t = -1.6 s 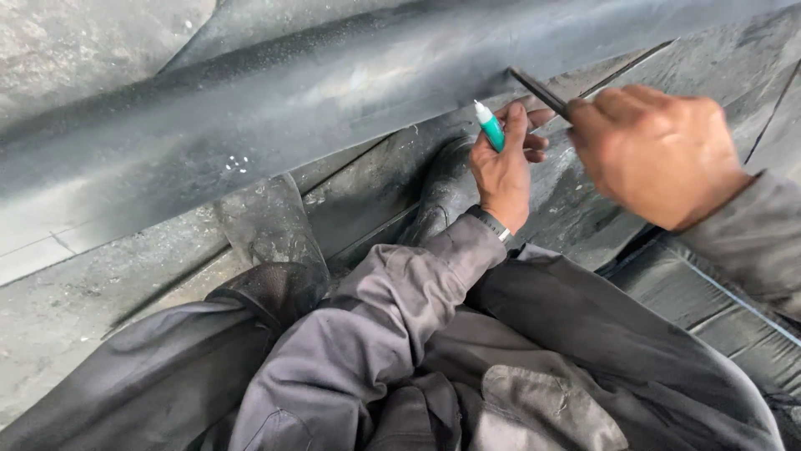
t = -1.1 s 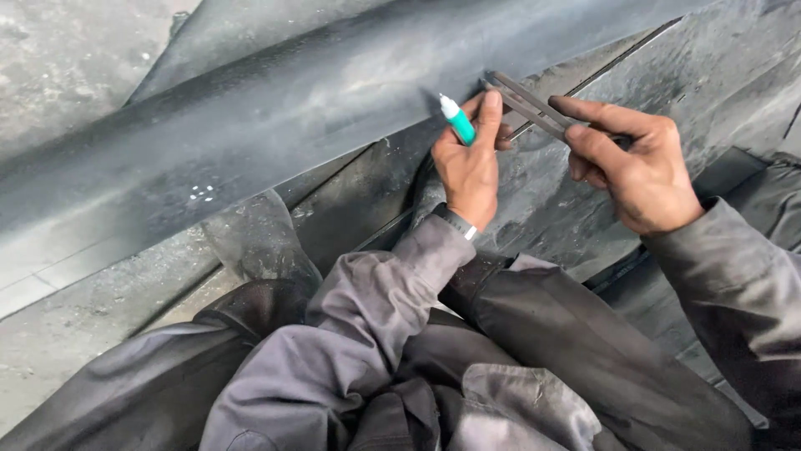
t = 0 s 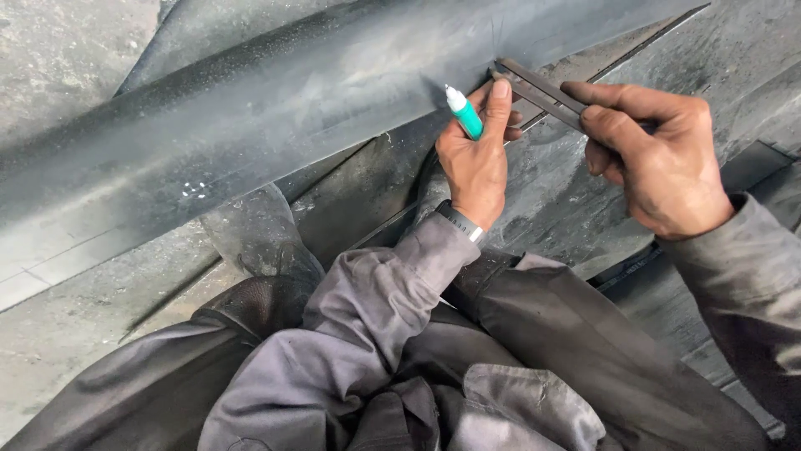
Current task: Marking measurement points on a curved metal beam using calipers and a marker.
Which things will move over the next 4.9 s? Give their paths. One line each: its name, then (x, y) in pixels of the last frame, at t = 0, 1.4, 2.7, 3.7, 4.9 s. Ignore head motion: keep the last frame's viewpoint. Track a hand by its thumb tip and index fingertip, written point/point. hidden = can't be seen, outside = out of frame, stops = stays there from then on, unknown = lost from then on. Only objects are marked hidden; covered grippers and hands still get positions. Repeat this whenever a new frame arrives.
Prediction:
green and white marker pen: (467, 116) (467, 116) (457, 126) (591, 160) (557, 69)
metal divider calipers: (559, 103) (554, 84) (511, 73) (592, 109) (232, 109)
left hand: (500, 91)/(507, 83) (500, 90)/(506, 84) (485, 108)/(492, 94) (627, 144)/(590, 123) (272, 59)/(260, 65)
right hand: (590, 115)/(572, 94) (581, 100)/(575, 71) (562, 113)/(606, 110) (570, 187)/(585, 139) (518, 58)/(520, 41)

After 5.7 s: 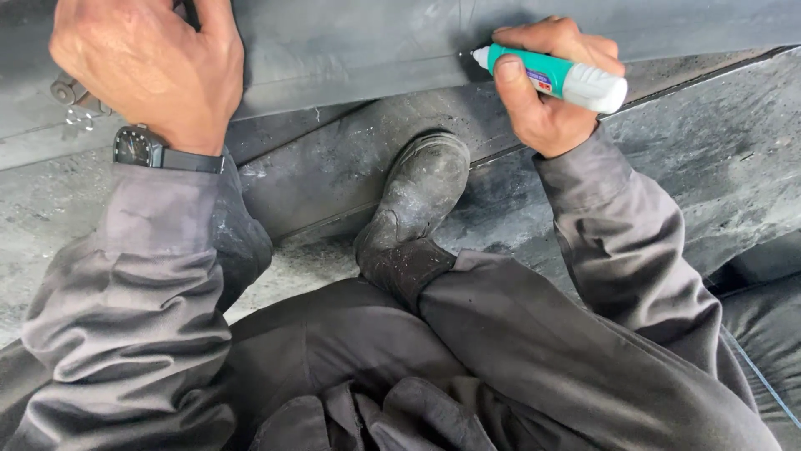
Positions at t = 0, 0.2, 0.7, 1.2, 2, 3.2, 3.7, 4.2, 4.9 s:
green and white marker pen: (551, 75) (547, 75) (547, 74) (536, 83) (533, 74) (544, 63) (689, 34) (665, 221) outside
metal divider calipers: (125, 50) (127, 46) (126, 44) (124, 47) (122, 47) (125, 37) outside outside hidden
left hand: outside/(173, 30) outside/(174, 28) outside/(171, 28) outside/(173, 32) outside/(171, 23) outside/(181, 12) outside unknown
right hand: (498, 61)/(507, 45) (502, 62)/(506, 43) (497, 57)/(503, 40) (484, 70)/(492, 56) (479, 58)/(487, 43) (490, 51)/(499, 32) (651, 25)/(633, 21) (667, 212)/(651, 187) outside

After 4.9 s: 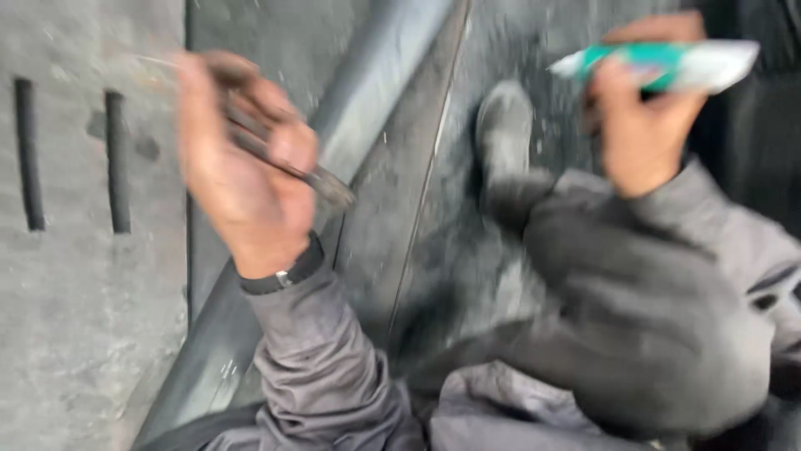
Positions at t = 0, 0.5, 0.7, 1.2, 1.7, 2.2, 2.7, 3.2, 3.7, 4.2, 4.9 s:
green and white marker pen: (653, 65) outside outside outside (499, 70) (494, 64) (459, 37) (474, 50) (462, 67) (450, 69) (450, 71)
metal divider calipers: (269, 148) outside outside outside outside (505, 1) outside outside outside outside outside
left hand: (175, 74)/(243, 81) outside outside outside (483, 30)/(488, 30) (471, 32)/(483, 45) (428, 13)/(442, 26) (451, 28)/(466, 37) (449, 22)/(457, 22) (435, 25)/(444, 24) (434, 28)/(442, 27)
right hand: (604, 68)/(616, 51) (466, 26)/outside outside outside outside (522, 3)/outside outside outside outside outside outside

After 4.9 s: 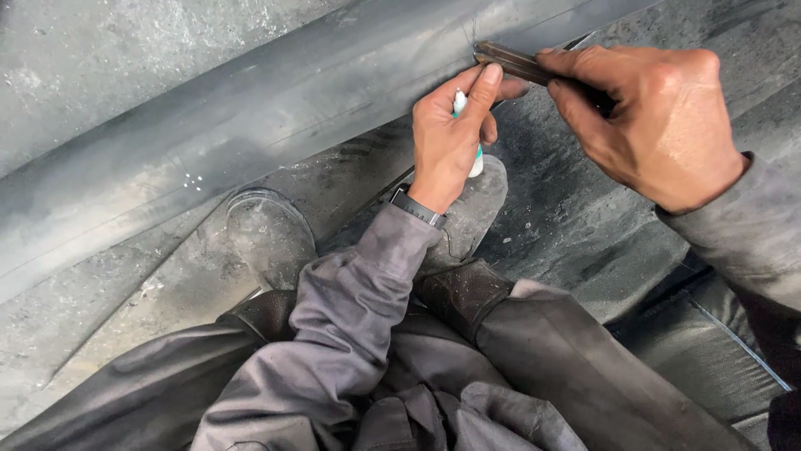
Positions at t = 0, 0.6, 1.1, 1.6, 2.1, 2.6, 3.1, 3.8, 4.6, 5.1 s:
green and white marker pen: (471, 138) (472, 138) (501, 145) (519, 138) (522, 145) (523, 154) (521, 163) (529, 178) (546, 203) (623, 195)
metal divider calipers: (541, 73) (525, 70) (494, 72) (461, 77) (532, 52) (532, 88) (515, 89) (485, 83) (594, 145) (663, 154)
left hand: (493, 71)/(508, 70) (491, 70)/(508, 66) (503, 71)/(515, 55) (515, 74)/(522, 57) (502, 62)/(532, 62) (516, 57)/(533, 71) (507, 67)/(521, 79) (495, 93)/(518, 109) (511, 123)/(562, 123) (603, 90)/(649, 112)
right hand: (552, 86)/(552, 54) (546, 90)/(542, 57) (559, 73)/(522, 53) (518, 106)/(527, 79) (545, 64)/(542, 42) (525, 121)/(570, 84) (546, 150)/(552, 130) (484, 103)/(517, 94) (620, 161)/(599, 151) (734, 176)/(709, 148)

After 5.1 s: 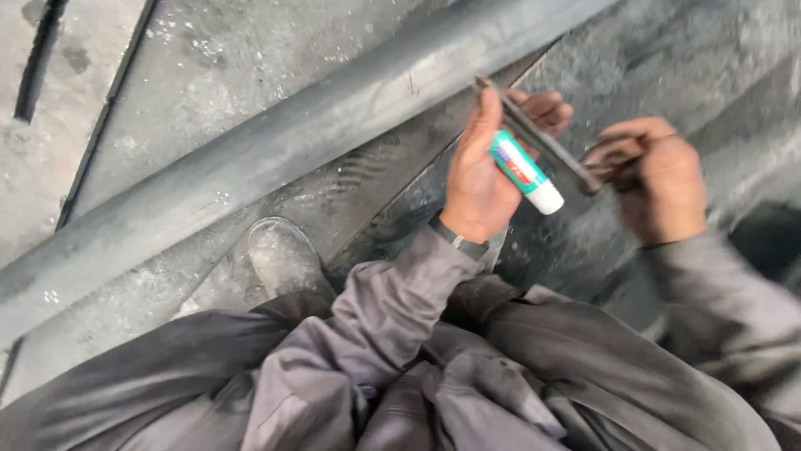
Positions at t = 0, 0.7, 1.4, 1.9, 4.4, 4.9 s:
green and white marker pen: (521, 170) (503, 151) (458, 64) (451, 71) (467, 13) outside
metal divider calipers: (538, 135) (497, 119) (345, 150) (344, 147) hidden hidden
left hand: (482, 98)/(519, 108) (447, 114)/(476, 95) (320, 121)/(337, 127) (323, 113)/(343, 123) outside unknown
right hand: (617, 154)/(599, 138) (525, 153)/(501, 148) (430, 75)/(439, 70) (420, 77)/(430, 74) (443, 16)/(445, 21) (442, 2)/(444, 6)

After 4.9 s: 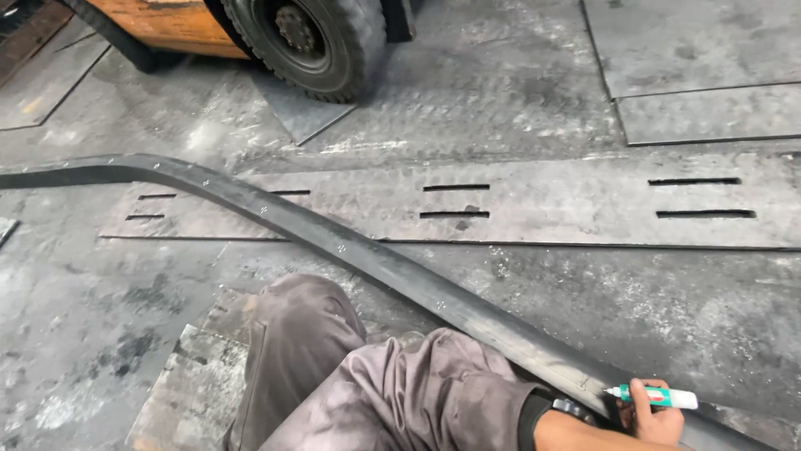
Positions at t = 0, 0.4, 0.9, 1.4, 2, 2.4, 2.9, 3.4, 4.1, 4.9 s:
green and white marker pen: (652, 396) (657, 399) (653, 405) (658, 408) (640, 432) (627, 426) (638, 421) (624, 415) (634, 417) (634, 422)
metal divider calipers: hidden hidden (605, 340) (528, 314) (502, 320) (504, 319) (505, 318) (496, 321) (496, 322) (485, 322)
right hand: (634, 383)/(633, 388) (635, 383)/(636, 389) (640, 394)/(636, 396) (645, 391)/(642, 392) (615, 413)/(623, 417) (599, 405)/(608, 409) (612, 403)/(618, 409) (599, 397)/(606, 404) (610, 396)/(616, 404) (609, 402)/(615, 409)

